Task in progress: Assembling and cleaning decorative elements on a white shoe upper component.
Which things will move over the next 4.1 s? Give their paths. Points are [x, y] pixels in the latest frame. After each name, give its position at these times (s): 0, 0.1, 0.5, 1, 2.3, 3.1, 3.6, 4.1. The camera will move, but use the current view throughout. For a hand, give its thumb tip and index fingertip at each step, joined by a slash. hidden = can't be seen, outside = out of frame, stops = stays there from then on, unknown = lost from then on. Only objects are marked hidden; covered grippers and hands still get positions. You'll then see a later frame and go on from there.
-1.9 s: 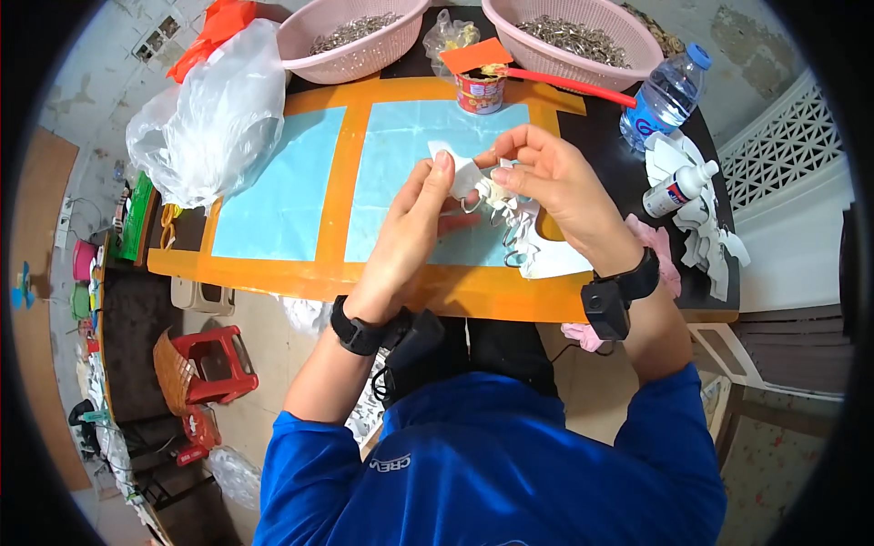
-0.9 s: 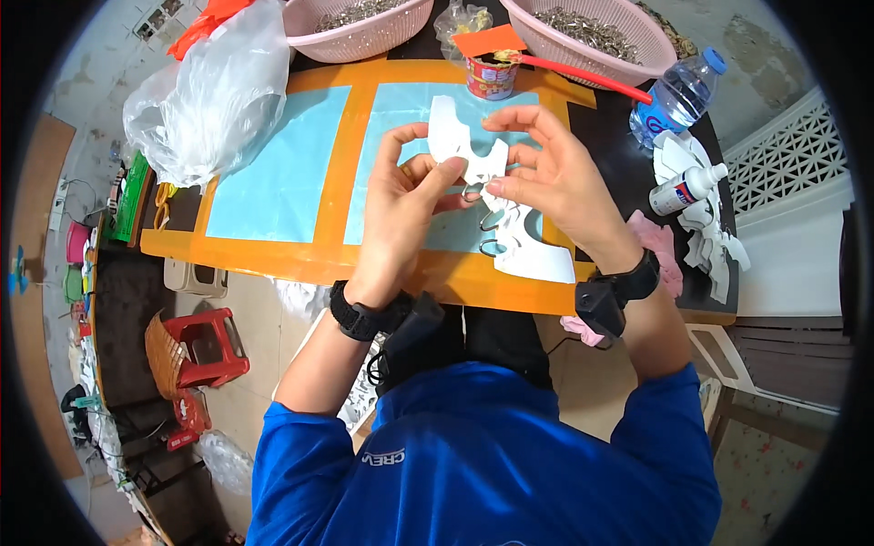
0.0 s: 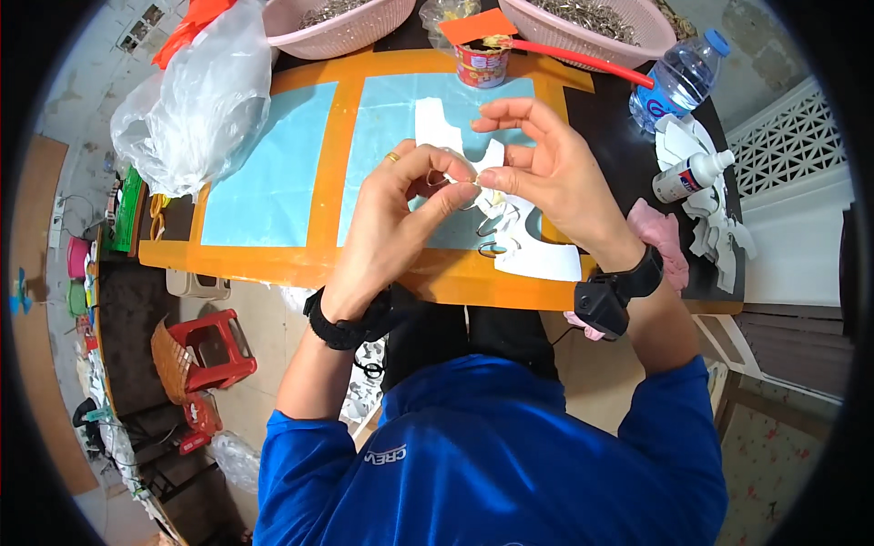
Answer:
white shoe upper with metal rings: [492, 199] [489, 199] [486, 200] [492, 191] [492, 184] [470, 214] [471, 219] [465, 231]
left hand: [469, 191]/[462, 183] [465, 186]/[459, 181] [463, 175]/[456, 171] [473, 181]/[426, 155] [482, 190]/[470, 180] [456, 187]/[465, 191] [459, 192]/[462, 199] [451, 183]/[463, 205]
right hand: [490, 177]/[486, 115] [486, 176]/[485, 114] [488, 187]/[494, 106] [510, 180]/[512, 101] [492, 165]/[493, 115] [480, 177]/[473, 153] [483, 176]/[479, 154] [478, 188]/[471, 170]

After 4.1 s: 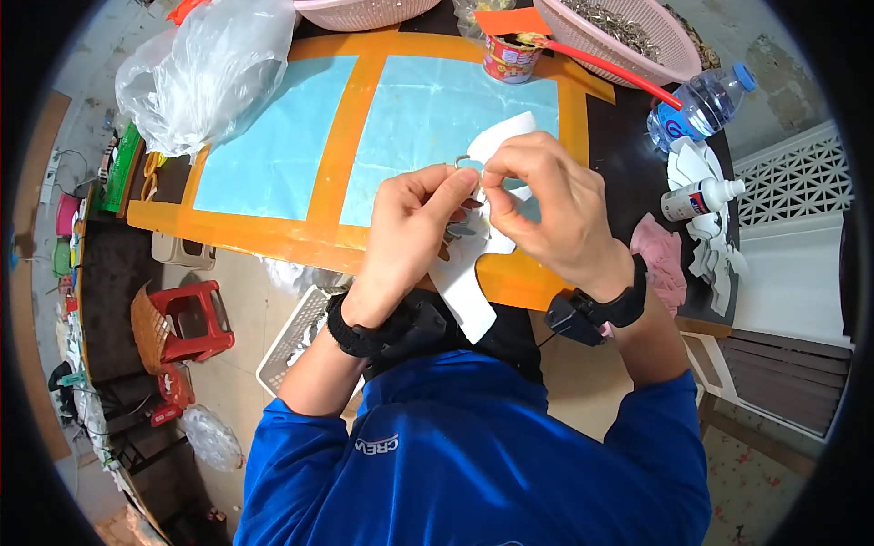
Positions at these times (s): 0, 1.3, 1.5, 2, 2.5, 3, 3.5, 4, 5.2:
white shoe upper with metal rings: [482, 222] [501, 216] [506, 219] [513, 215] [502, 212] [478, 192] stops
pink cloth: [660, 259] [660, 259] [660, 259] [660, 259] [660, 259] [641, 288] [618, 303] [573, 356] [633, 291]
left hand: [470, 172]/[479, 196] [496, 176]/[503, 181] [503, 190]/[502, 197] [493, 187]/[506, 191] [490, 203]/[490, 182] [467, 178]/[469, 128] [620, 280]/[612, 275] [567, 354]/[581, 329] [619, 349]/[631, 305]
right hand: [498, 181]/[497, 161] [508, 159]/[518, 114] [515, 161]/[523, 118] [531, 159]/[528, 124] [521, 130]/[513, 122] [648, 278]/[669, 255] [654, 278]/[650, 259] [636, 306]/[620, 318] [680, 269]/[664, 237]

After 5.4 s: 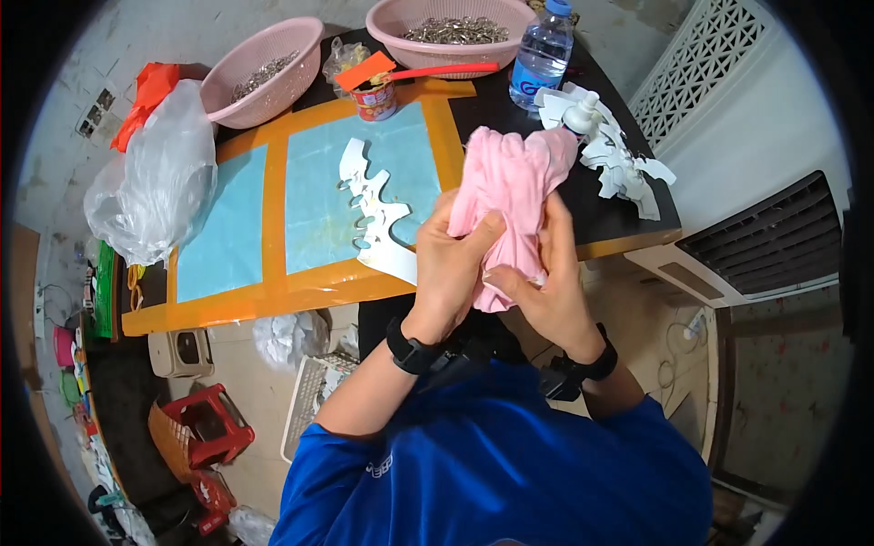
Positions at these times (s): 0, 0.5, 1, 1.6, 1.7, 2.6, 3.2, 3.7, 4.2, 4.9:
white shoe upper with metal rings: [371, 205] [371, 205] [371, 205] [394, 210] [395, 212] [392, 212] [384, 221] [384, 219] [383, 215] [395, 216]
pink cloth: [508, 205] [536, 188] [498, 170] stops
left hand: [504, 215]/[501, 195] [517, 261]/[515, 203] [340, 190]/[333, 173] [344, 198]/[341, 192] [346, 200]/[342, 192] [378, 215]/[361, 201] [376, 217]/[344, 191] [369, 214]/[331, 186] [357, 206]/[323, 185] [372, 209]/[349, 182]
right hand: [505, 250]/[533, 195] [569, 187]/[563, 158] [463, 174]/[447, 154] [372, 195]/[371, 170] [373, 195]/[370, 171] [379, 192]/[373, 183] [380, 200]/[373, 193] [375, 199]/[371, 196] [375, 194]/[370, 164] [376, 191]/[378, 170]

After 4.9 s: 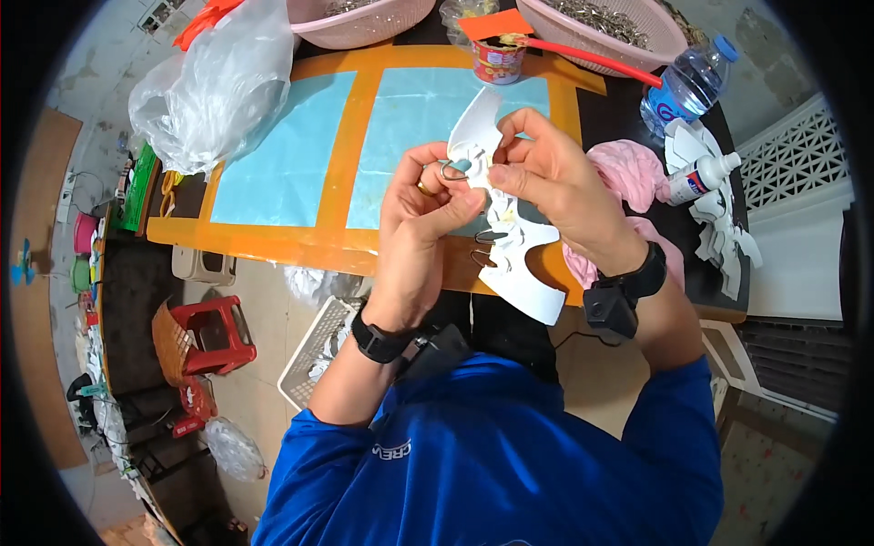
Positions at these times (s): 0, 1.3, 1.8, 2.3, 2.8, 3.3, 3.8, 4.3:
white shoe upper with metal rings: [500, 207] [484, 212] [480, 192] [488, 194] [484, 196] [479, 210] [475, 212] [473, 194]
left hand: [478, 192]/[456, 149] [465, 185]/[462, 176] [452, 172]/[456, 169] [464, 173]/[463, 167] [454, 167]/[461, 162] [467, 199]/[449, 169] [436, 180]/[438, 162] [468, 201]/[427, 166]
right hand: [489, 173]/[495, 146] [480, 191]/[477, 146] [484, 163]/[481, 132] [484, 199]/[482, 148] [486, 212]/[477, 151] [482, 230]/[469, 167] [479, 199]/[456, 153] [476, 190]/[468, 135]

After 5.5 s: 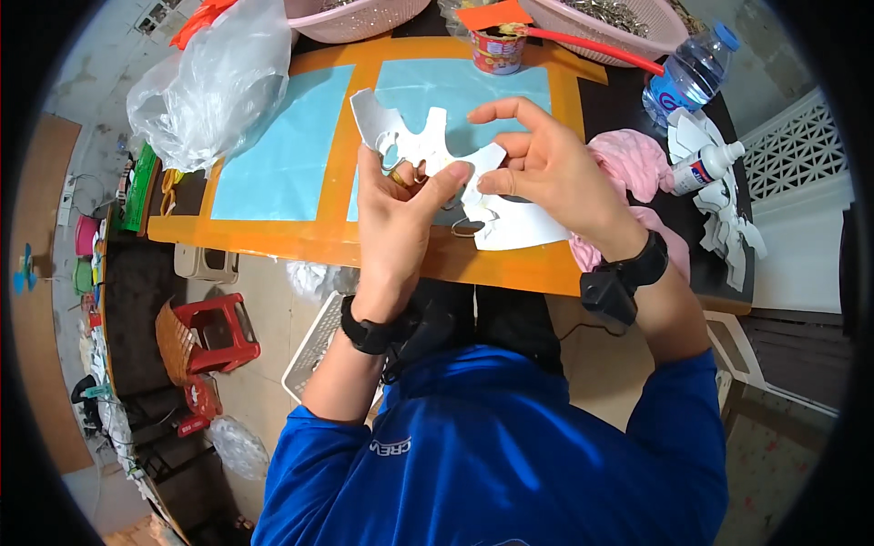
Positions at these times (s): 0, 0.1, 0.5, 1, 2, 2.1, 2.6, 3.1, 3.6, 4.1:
white shoe upper with metal rings: [462, 167] [461, 170] [459, 164] [471, 161] [460, 166] [456, 173] [462, 192] [467, 190] [452, 164] [439, 155]
left hand: [466, 170]/[416, 128] [460, 166]/[408, 131] [451, 163]/[407, 134] [445, 150]/[446, 126] [440, 185]/[374, 137] [412, 171]/[333, 131] [457, 202]/[456, 144] [456, 195]/[453, 172] [388, 162]/[399, 136] [453, 203]/[440, 173]
right hand: [485, 183]/[476, 129] [479, 187]/[472, 132] [484, 181]/[471, 128] [486, 168]/[481, 123] [486, 173]/[477, 127] [481, 179]/[474, 130] [479, 197]/[463, 141] [497, 168]/[477, 147] [499, 183]/[486, 149] [488, 186]/[478, 155]

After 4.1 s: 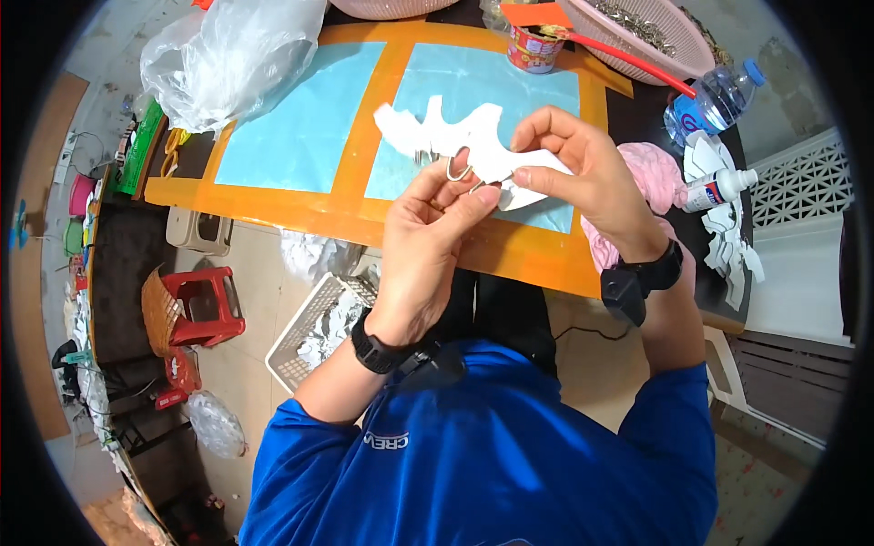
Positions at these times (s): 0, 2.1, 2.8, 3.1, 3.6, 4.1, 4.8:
white shoe upper with metal rings: [475, 142] [487, 138] [481, 139] [480, 136] [482, 135] [467, 124] [479, 119]
left hand: [485, 191]/[471, 160] [496, 192]/[474, 153] [498, 194]/[488, 165] [497, 193]/[483, 159] [504, 196]/[483, 159] [487, 167]/[464, 139] [491, 153]/[461, 130]
right hand: [521, 179]/[513, 148] [520, 180]/[517, 140] [518, 185]/[508, 160] [514, 182]/[515, 143] [512, 181]/[516, 139] [510, 161]/[524, 130] [518, 139]/[529, 157]

